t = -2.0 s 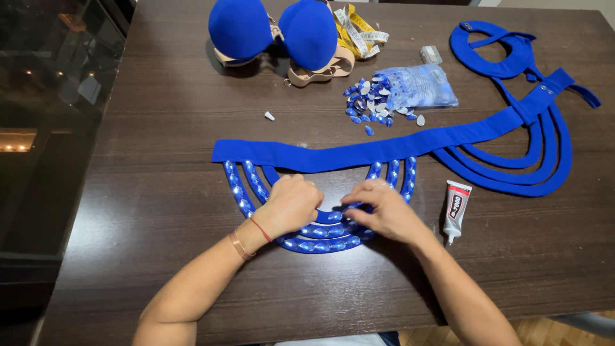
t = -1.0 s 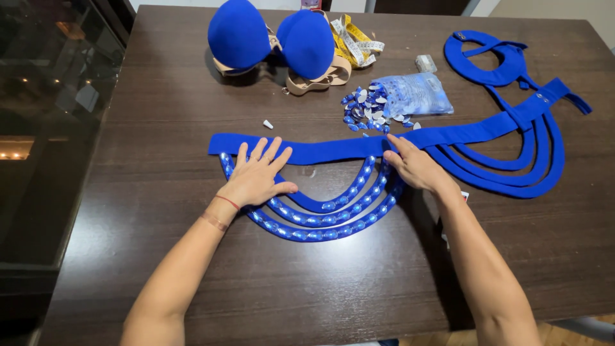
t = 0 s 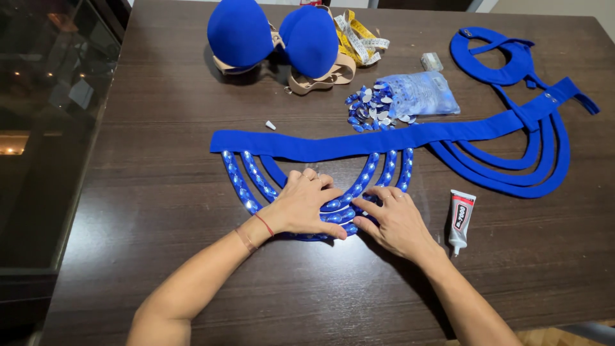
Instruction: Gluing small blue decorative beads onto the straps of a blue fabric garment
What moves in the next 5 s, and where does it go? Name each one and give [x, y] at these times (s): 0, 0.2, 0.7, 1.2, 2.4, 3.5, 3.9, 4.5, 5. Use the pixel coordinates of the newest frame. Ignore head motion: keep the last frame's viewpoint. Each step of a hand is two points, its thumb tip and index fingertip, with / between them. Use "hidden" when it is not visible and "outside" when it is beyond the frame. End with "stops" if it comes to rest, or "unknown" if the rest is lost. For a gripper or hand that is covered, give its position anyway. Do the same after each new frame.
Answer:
B-7000 glue tube: [460, 219] [460, 219] [460, 219] [460, 219] [460, 219] [500, 189] [504, 179] [441, 194] [434, 202]
blue teardrop bead: hidden hidden hidden hidden hidden hidden hidden [382, 187] [367, 201]
left hand: [347, 242]/[341, 198] [346, 243]/[342, 196] [345, 244]/[343, 197] [343, 243]/[339, 191] [335, 240]/[326, 196] [363, 110]/[362, 109] [377, 106]/[378, 105] [381, 203]/[383, 193] [370, 212]/[369, 197]
right hand: [355, 219]/[354, 201] [354, 218]/[353, 201] [353, 221]/[351, 201] [353, 223]/[351, 200] [353, 224]/[350, 201] [480, 191]/[475, 181] [472, 176]/[472, 180] [414, 183]/[400, 179] [400, 191]/[388, 182]

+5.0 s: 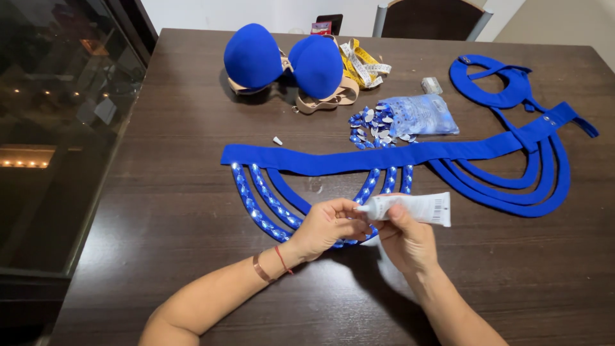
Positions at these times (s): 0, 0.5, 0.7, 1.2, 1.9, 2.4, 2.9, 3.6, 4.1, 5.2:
B-7000 glue tube: [408, 208] [425, 237] [424, 241] [419, 243] [423, 243] [424, 244] [433, 235] [445, 208] [438, 217] [445, 219]
blue teardrop bead: [363, 215] [357, 216] [358, 217] [357, 219] [358, 219] [359, 218] [357, 214] [323, 204] [321, 215] [321, 217]
left hand: [366, 226]/[366, 212] [356, 224]/[357, 211] [357, 226]/[357, 212] [357, 226]/[358, 212] [357, 227]/[358, 212] [357, 226]/[358, 211] [354, 222]/[356, 209] [322, 208]/[327, 202] [319, 218]/[325, 214] [320, 222]/[325, 217]
right hand: [394, 206]/[383, 198] [389, 228]/[400, 220] [389, 229]/[399, 221] [383, 229]/[391, 226] [388, 226]/[395, 224] [387, 229]/[397, 225] [395, 222]/[406, 216] [448, 225]/[449, 211] [421, 231]/[436, 199] [364, 241]/[356, 203]

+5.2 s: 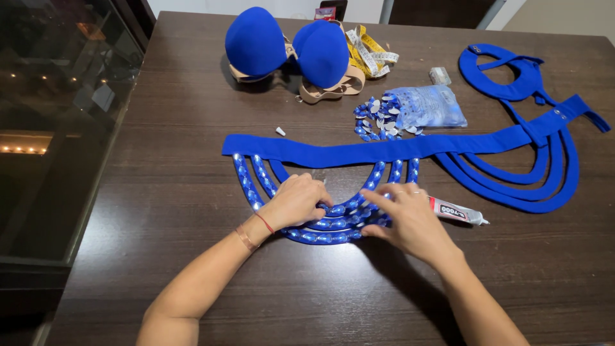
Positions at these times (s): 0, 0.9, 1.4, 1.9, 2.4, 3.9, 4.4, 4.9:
B-7000 glue tube: [455, 212] [455, 212] [455, 212] [455, 212] [455, 212] [455, 197] [484, 181] [430, 226]
left hand: [323, 212]/[328, 207] [322, 212]/[322, 207] [323, 212]/[321, 207] [310, 196]/[312, 190] [302, 195]/[307, 195] [371, 115]/[368, 117] [389, 186]/[391, 183] [364, 223]/[360, 185]
right hand: [367, 232]/[360, 194] [341, 214]/[340, 206] [341, 213]/[341, 207] [384, 188]/[380, 181] [343, 213]/[335, 205] [460, 209]/[455, 198] [467, 175]/[459, 175] [387, 218]/[400, 211]

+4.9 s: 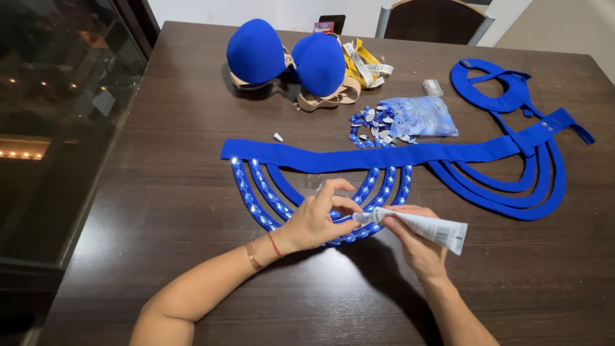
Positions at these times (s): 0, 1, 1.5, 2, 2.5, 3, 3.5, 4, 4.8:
B-7000 glue tube: [418, 227] [412, 240] [415, 239] [431, 236] [443, 225] [445, 216] stops
blue teardrop bead: [358, 217] [359, 219] [359, 218] [358, 216] [357, 214] [365, 205] [333, 180] [324, 199] [309, 206]
left hand: [357, 225]/[353, 189] [358, 226]/[353, 193] [358, 226]/[352, 192] [356, 224]/[350, 189] [357, 222]/[349, 191] [361, 210]/[349, 187] [306, 163]/[285, 136] [315, 211]/[320, 201] [305, 210]/[306, 203]
right hand: [379, 220]/[391, 214] [375, 225]/[386, 227] [380, 222]/[391, 226] [386, 219]/[398, 224] [432, 232]/[449, 200] [356, 205]/[367, 201] [334, 185]/[330, 169] [321, 215]/[309, 199] [370, 221]/[363, 188]

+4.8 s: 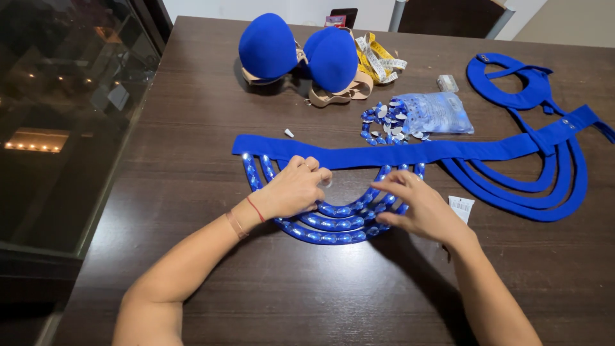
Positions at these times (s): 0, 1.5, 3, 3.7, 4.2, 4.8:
B-7000 glue tube: [459, 212] [459, 212] [461, 221] [512, 186] [433, 223] [434, 229]
left hand: [315, 208]/[316, 201] [317, 211]/[323, 201] [380, 136]/[378, 129] [395, 158]/[402, 155] [389, 234]/[378, 219] [391, 243]/[396, 227]
right hand: [380, 221]/[374, 187] [390, 257]/[384, 225] [445, 230]/[475, 208] [492, 202]/[490, 193] [414, 223]/[422, 216] [424, 223]/[410, 216]

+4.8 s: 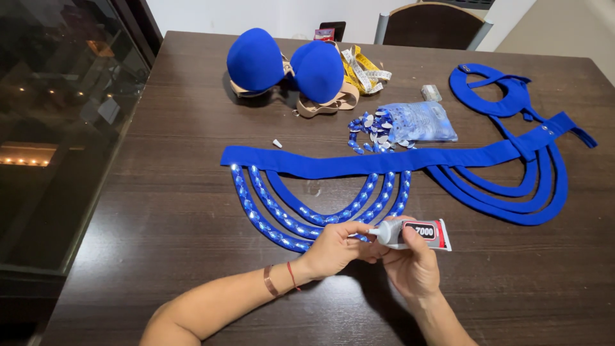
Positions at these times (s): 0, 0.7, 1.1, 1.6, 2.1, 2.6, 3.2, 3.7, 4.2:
B-7000 glue tube: [413, 234] [414, 228] [445, 216] [439, 225] [434, 233] [445, 237] [437, 231] [435, 254] [428, 257]
left hand: [376, 249]/[381, 233] [369, 247]/[369, 233] [365, 239]/[365, 223] [362, 238]/[363, 226] [359, 237]/[359, 223] [364, 241]/[363, 227] stops
right hand: [407, 229]/[393, 222] [440, 214]/[414, 210] [465, 211]/[451, 203] [448, 222]/[442, 216] [488, 232]/[447, 221] [484, 230]/[459, 222] [431, 232]/[431, 214] [414, 250]/[412, 234] [409, 249]/[403, 235]

